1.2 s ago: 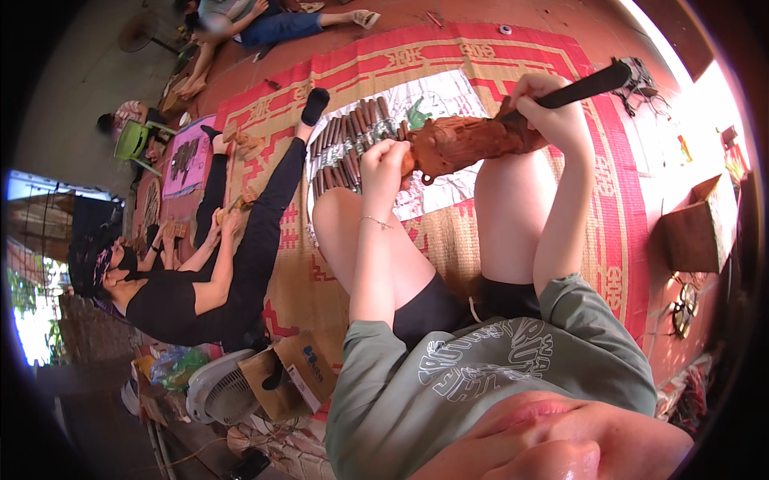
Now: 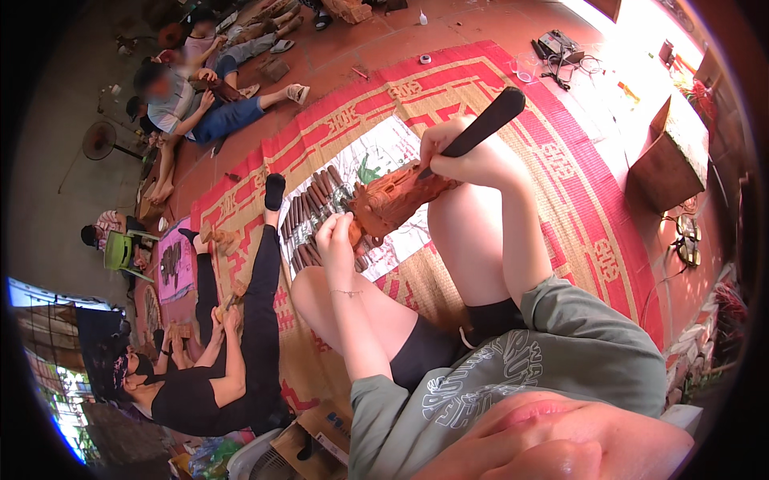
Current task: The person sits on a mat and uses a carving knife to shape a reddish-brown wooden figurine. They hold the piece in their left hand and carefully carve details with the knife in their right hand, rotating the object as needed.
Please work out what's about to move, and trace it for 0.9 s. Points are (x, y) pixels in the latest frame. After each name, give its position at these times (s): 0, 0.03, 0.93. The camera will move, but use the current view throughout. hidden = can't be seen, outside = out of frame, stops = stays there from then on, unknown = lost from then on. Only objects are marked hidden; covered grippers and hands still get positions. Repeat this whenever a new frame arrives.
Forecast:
black-handled carving knife: (476, 132) (479, 131) (493, 127)

